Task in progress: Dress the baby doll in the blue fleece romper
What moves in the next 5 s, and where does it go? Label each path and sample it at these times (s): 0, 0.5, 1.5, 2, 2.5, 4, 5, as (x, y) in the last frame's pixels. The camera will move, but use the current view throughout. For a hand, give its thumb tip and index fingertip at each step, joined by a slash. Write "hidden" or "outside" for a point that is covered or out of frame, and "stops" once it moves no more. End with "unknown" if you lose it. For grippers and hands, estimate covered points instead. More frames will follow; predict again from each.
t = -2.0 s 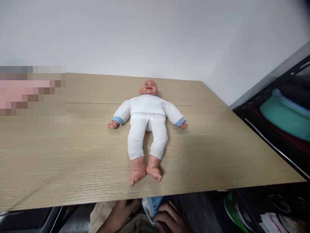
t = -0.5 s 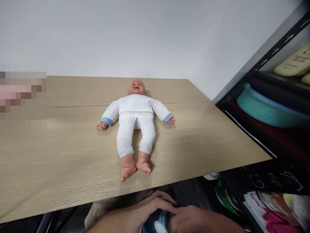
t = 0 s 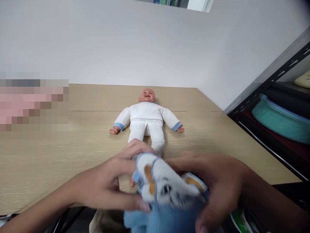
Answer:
blue fleece romper: (162, 207) (154, 153) (148, 144) (146, 143) (142, 154) (147, 164) (146, 154)
left hand: (151, 214)/(152, 189) (137, 148)/(136, 146) (130, 152)/(138, 154) (139, 154)/(144, 149) (132, 146)/(134, 148) (129, 163)/(133, 153) (121, 132)/(120, 136)
right hand: outside/(173, 199) (157, 150)/(142, 141) (151, 138)/(139, 135) (149, 149)/(136, 137) (141, 155)/(129, 142) (148, 162)/(143, 159) (163, 142)/(160, 138)

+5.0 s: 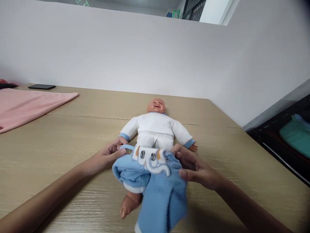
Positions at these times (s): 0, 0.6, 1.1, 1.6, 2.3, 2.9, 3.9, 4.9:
blue fleece romper: (155, 181) (164, 187) (169, 186) (165, 183) (169, 180) (172, 192) (174, 200) (168, 183)
left hand: (126, 148)/(125, 151) (168, 173)/(168, 166) (163, 203)/(163, 187) (152, 195)/(164, 183) (166, 208)/(166, 195) (169, 191)/(170, 179) (170, 197)/(173, 179) (166, 187)/(170, 181)
right hand: (179, 172)/(173, 162) (179, 182)/(164, 162) (174, 188)/(173, 185) (172, 181)/(171, 185) (170, 203)/(166, 185) (178, 190)/(170, 176) (183, 214)/(178, 177) (185, 193)/(185, 178)

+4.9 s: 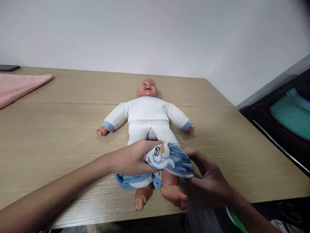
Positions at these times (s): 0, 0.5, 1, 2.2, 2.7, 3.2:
blue fleece romper: (162, 166) (164, 166) (159, 158) (153, 133) (154, 131) (156, 132)
baby doll in white clothes: (149, 124) (149, 123) (149, 123) (151, 120) (152, 117) (155, 118)
left hand: (161, 171)/(165, 165) (169, 174)/(171, 154) (136, 164)/(135, 161) (136, 121)/(133, 122) (129, 126)/(135, 121) (135, 128)/(136, 122)
right hand: (180, 173)/(179, 160) (187, 169)/(177, 152) (168, 137)/(170, 137) (167, 116)/(166, 118) unknown

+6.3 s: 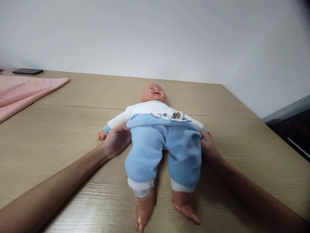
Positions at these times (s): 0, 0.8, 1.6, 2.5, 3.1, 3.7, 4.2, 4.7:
blue fleece romper: (164, 141) (157, 141) (154, 143) (154, 144) (156, 143) (155, 145) (150, 146) (157, 145)
left hand: (134, 129)/(136, 127) (137, 117)/(139, 117) (134, 117)/(135, 121) (134, 116)/(134, 121) (137, 225)/(130, 182) unknown
right hand: (184, 134)/(180, 125) (171, 114)/(174, 116) (135, 189)/(140, 187) (142, 201)/(145, 199) (156, 217)/(151, 189) (154, 212)/(151, 192) (156, 173)/(156, 156) (123, 115)/(116, 113)

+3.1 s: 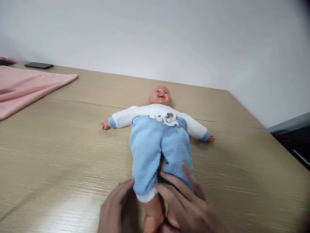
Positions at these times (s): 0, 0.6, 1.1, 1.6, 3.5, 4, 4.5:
right hand: (159, 217)/(155, 189) (156, 212)/(154, 193) (162, 175)/(164, 159) (129, 114)/(122, 112) (143, 103)/(145, 104) (147, 104)/(149, 104) (156, 104)/(156, 103)

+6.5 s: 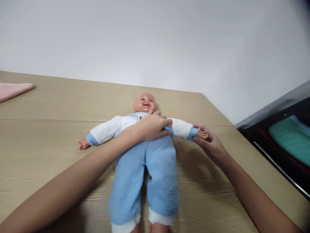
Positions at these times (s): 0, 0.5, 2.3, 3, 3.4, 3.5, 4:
left hand: (169, 132)/(168, 129) (176, 131)/(175, 131) (160, 114)/(159, 112) (161, 117)/(159, 116) (160, 113)/(160, 115) (157, 110)/(158, 113) (163, 113)/(161, 110)
right hand: (191, 138)/(191, 128) (168, 133)/(173, 126) (161, 120)/(162, 116) (178, 139)/(173, 128) (166, 134)/(164, 127) (168, 135)/(168, 130) (176, 133)/(175, 128)

